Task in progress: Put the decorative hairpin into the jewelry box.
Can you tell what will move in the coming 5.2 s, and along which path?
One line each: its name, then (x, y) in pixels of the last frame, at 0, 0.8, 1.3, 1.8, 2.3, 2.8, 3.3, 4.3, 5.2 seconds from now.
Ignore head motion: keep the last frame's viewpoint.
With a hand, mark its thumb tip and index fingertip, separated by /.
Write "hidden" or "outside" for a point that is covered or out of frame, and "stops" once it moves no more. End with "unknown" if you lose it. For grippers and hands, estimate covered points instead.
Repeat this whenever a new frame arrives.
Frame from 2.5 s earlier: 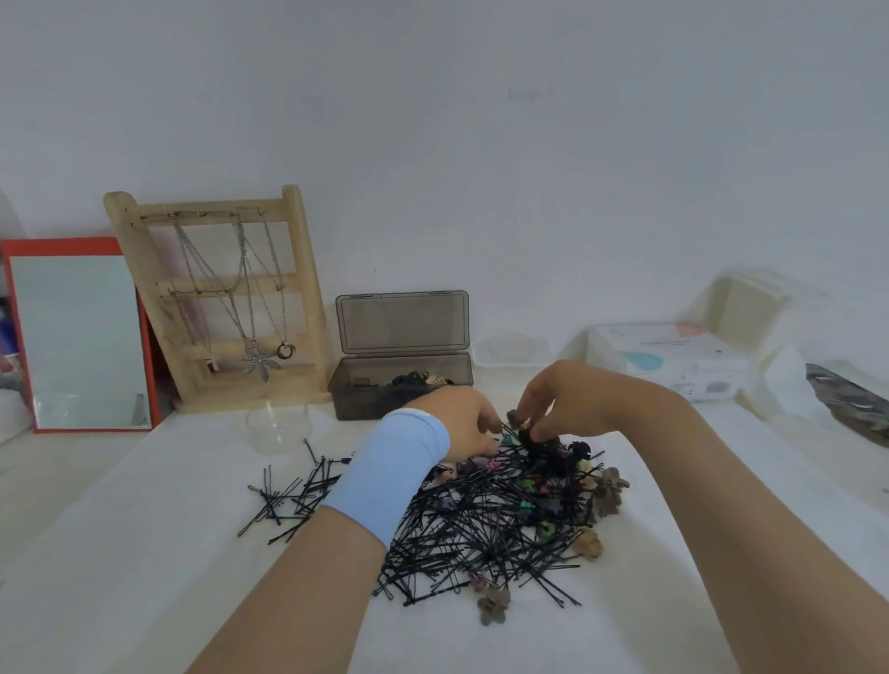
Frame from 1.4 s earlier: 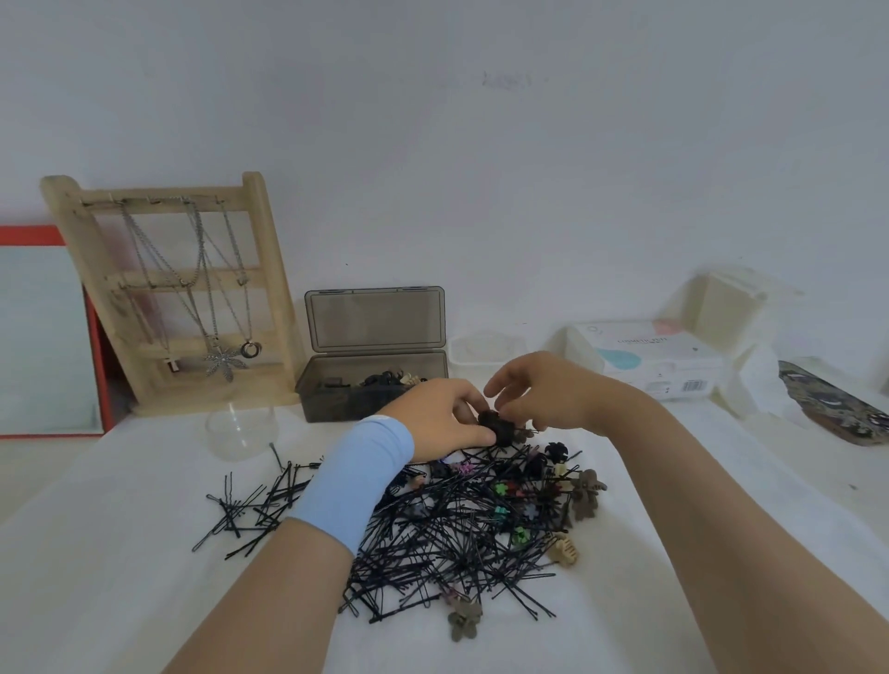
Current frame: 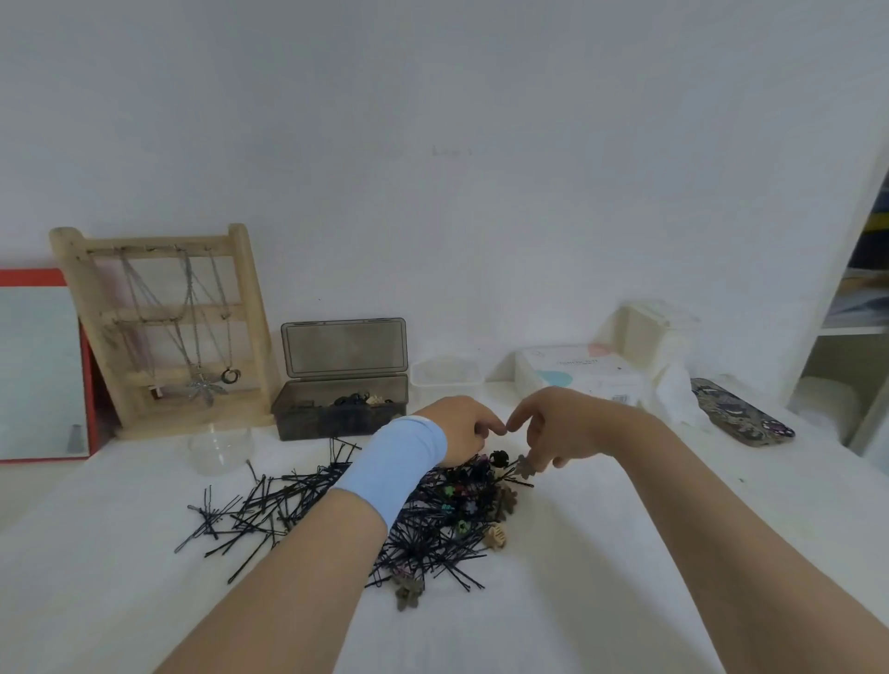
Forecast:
black flower claw clip: hidden (457, 409) (345, 369) hidden hidden hidden hidden hidden hidden
small brown claw clip: (524, 467) (511, 450) hidden hidden hidden hidden hidden hidden hidden
small taupe claw clip: hidden (468, 439) (468, 439) (468, 439) (468, 439) (471, 436) (469, 419) hidden hidden
left hand: (478, 433)/(504, 427) (457, 394)/(469, 406) (364, 380)/(360, 359) (436, 408)/(448, 408) (444, 428)/(451, 418) (449, 430)/(462, 426) (442, 433)/(443, 432) (395, 412)/(402, 405) (508, 545)/(522, 525)
right hand: (524, 468)/(507, 429) (516, 441)/(491, 445) (390, 384)/(382, 367) (484, 428)/(470, 424) (503, 419)/(471, 429) (464, 452)/(463, 430) (473, 429)/(466, 418) (424, 408)/(410, 408) (508, 497)/(479, 474)

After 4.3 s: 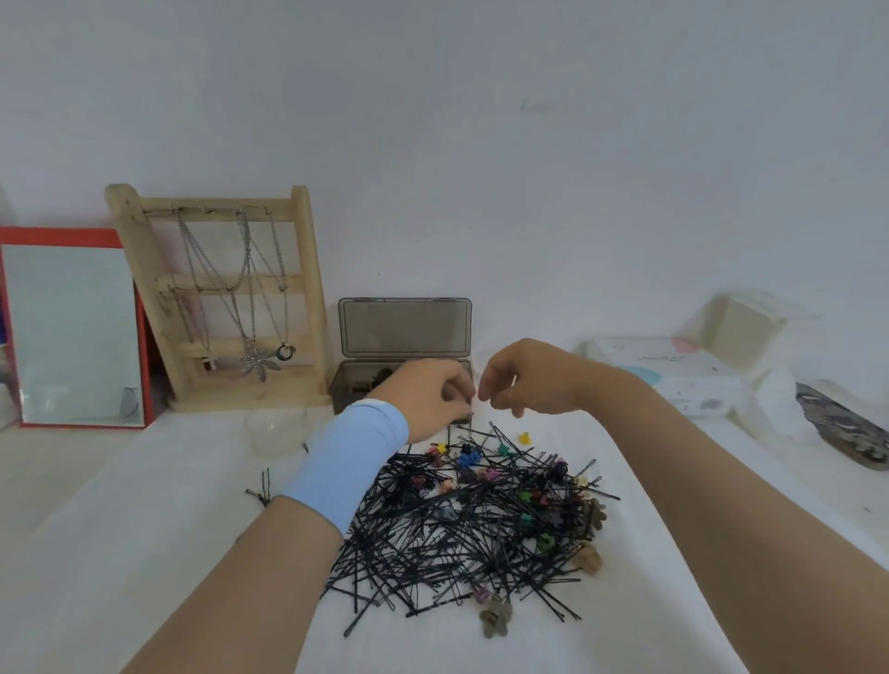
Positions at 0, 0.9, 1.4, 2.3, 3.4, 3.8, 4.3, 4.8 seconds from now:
tan claw clip: (588, 559) (607, 557) hidden hidden hidden hidden hidden hidden
small black claw clip: (558, 471) hidden hidden hidden (443, 361) hidden hidden hidden
left hand: (467, 404)/(474, 397) (610, 571)/(622, 548) (552, 456)/(557, 452) (517, 437)/(528, 448) (400, 366)/(408, 346) (407, 403)/(415, 403) (397, 471)/(404, 458) (459, 430)/(465, 416)
right hand: (498, 402)/(484, 401) (599, 511)/(562, 481) (611, 437)/(576, 441) (562, 475)/(550, 472) (447, 359)/(439, 355) (450, 379)/(439, 380) (450, 454)/(433, 447) (518, 395)/(502, 398)

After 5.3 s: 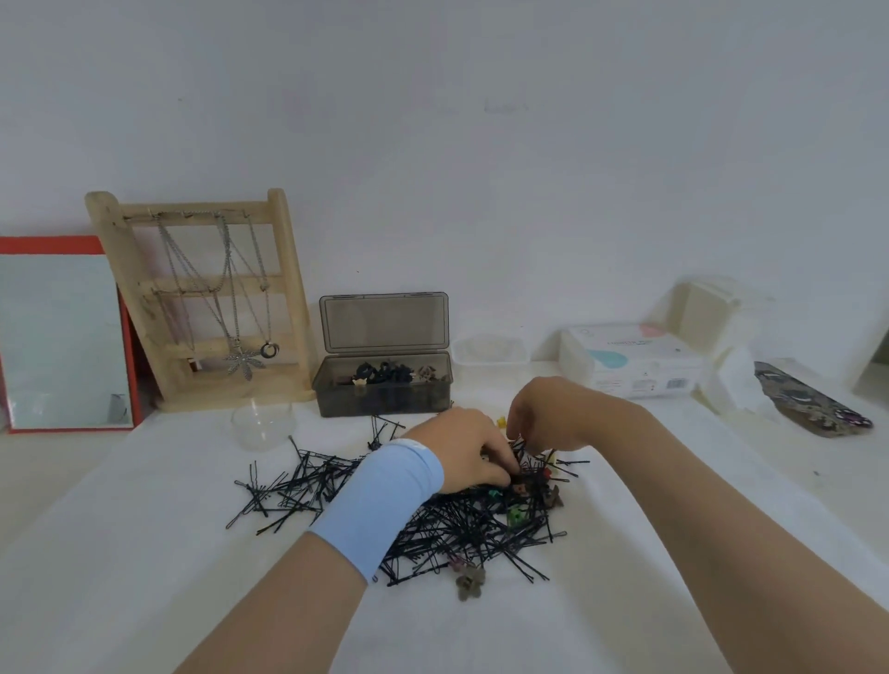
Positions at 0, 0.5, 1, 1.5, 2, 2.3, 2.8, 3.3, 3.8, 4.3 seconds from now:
small clear round cup: (263, 422) (263, 422) (263, 422) (263, 422) (263, 422) (263, 422) (263, 420) (351, 431) stops
taupe flower hair clip: (469, 581) (469, 581) (439, 485) (414, 405) hidden hidden hidden hidden hidden hidden
coral pink mini clip: (395, 442) (395, 442) (395, 442) (395, 442) (395, 442) (395, 442) (395, 442) (395, 442) (396, 441) (376, 403)
left hand: (513, 475)/(522, 470) (476, 456)/(492, 456) (480, 550)/(492, 548) (408, 387)/(412, 398) (323, 361)/(320, 360) (268, 383)/(275, 382) (279, 420)/(269, 367) (359, 443)/(363, 391) (387, 422)/(406, 428) (382, 404)/(378, 400)
right hand: (531, 450)/(508, 440) (521, 421)/(489, 429) (487, 434)/(466, 460) (418, 394)/(419, 419) (389, 344)/(383, 336) (296, 380)/(295, 384) (298, 385)/(287, 382) (409, 430)/(397, 429) (426, 444)/(421, 443) (412, 409)/(417, 416)

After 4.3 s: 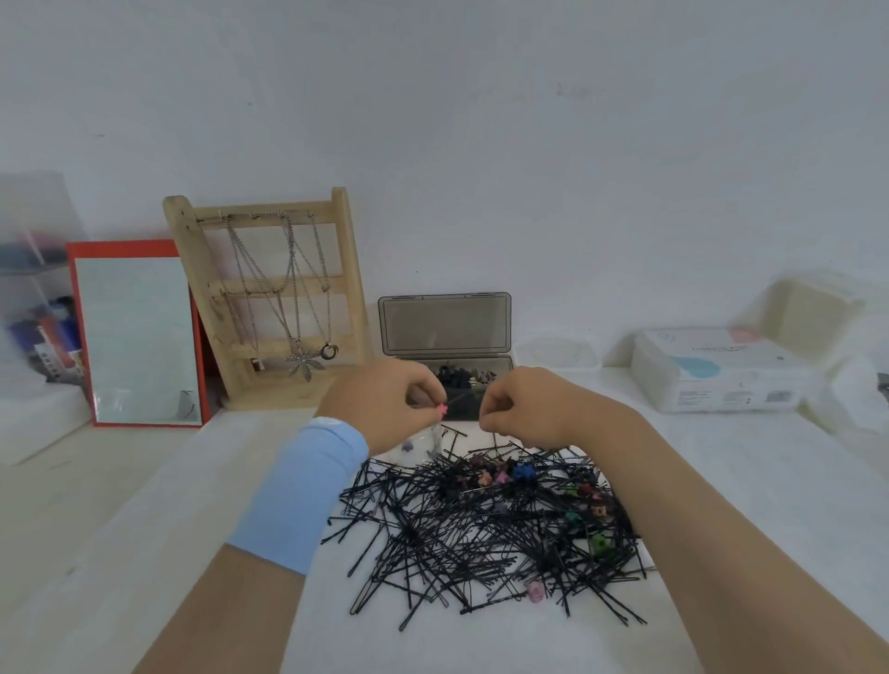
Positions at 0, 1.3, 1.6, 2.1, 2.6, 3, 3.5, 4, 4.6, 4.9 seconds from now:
small clear round cup: (414, 445) (411, 437) (416, 437) (434, 438) (434, 438) (434, 438) (431, 429) (471, 432) stops
left hand: (447, 411)/(443, 407) (420, 422)/(419, 404) (426, 450)/(407, 400) (454, 424)/(461, 408) (481, 450)/(490, 450) (453, 404)/(458, 400) (448, 436)/(417, 401) (486, 438)/(473, 397) (453, 483)/(458, 480) (429, 486)/(445, 478)
right hand: (478, 417)/(484, 425) (444, 419)/(448, 435) (430, 415)/(426, 411) (509, 469)/(492, 459) (529, 475)/(501, 457) (527, 453)/(495, 452) (501, 403)/(479, 397) (506, 472)/(497, 461) (519, 454)/(513, 452) (465, 419)/(464, 426)

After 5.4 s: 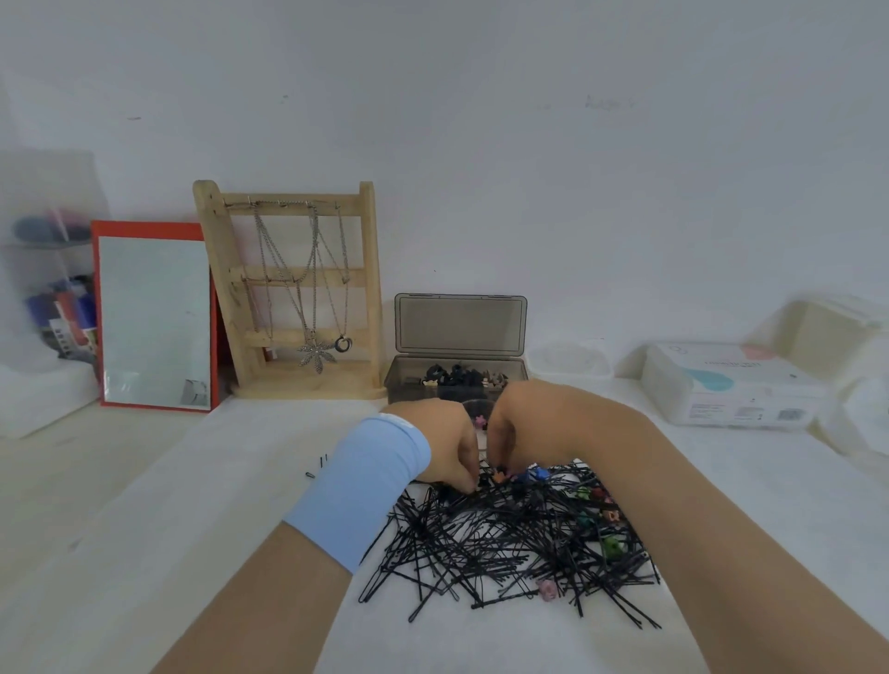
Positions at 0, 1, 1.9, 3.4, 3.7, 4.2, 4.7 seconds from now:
blue mini clip: (539, 474) (539, 474) (539, 474) (503, 407) hidden hidden hidden
left hand: (479, 483)/(478, 478) (487, 474)/(500, 471) (484, 407)/(484, 403) (477, 411)/(487, 391) (510, 427)/(523, 428) (507, 466)/(516, 466) (502, 473)/(506, 470)
right hand: (508, 468)/(490, 469) (497, 485)/(497, 478) (530, 426)/(523, 429) (512, 408)/(496, 399) (559, 439)/(540, 431) (548, 455)/(541, 455) (558, 471)/(544, 468)

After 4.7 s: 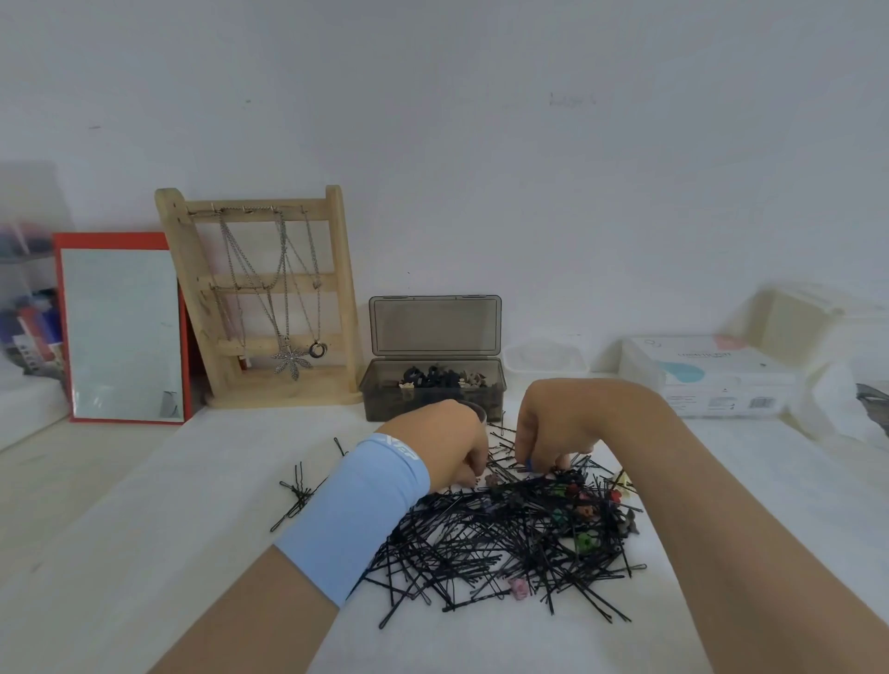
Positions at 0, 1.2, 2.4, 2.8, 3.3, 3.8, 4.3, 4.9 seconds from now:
left hand: (478, 473)/(482, 470) (502, 459)/(521, 457) (498, 497)/(509, 491) (478, 499)/(483, 496) (496, 509)/(506, 498) (469, 423)/(469, 420) (452, 405)/(465, 392) (540, 504)/(557, 485)
right hand: (533, 469)/(519, 467) (564, 442)/(540, 432) (512, 458)/(509, 460) (499, 473)/(489, 478) (506, 486)/(500, 477) (479, 487)/(519, 475) (492, 400)/(485, 401) (581, 492)/(567, 490)

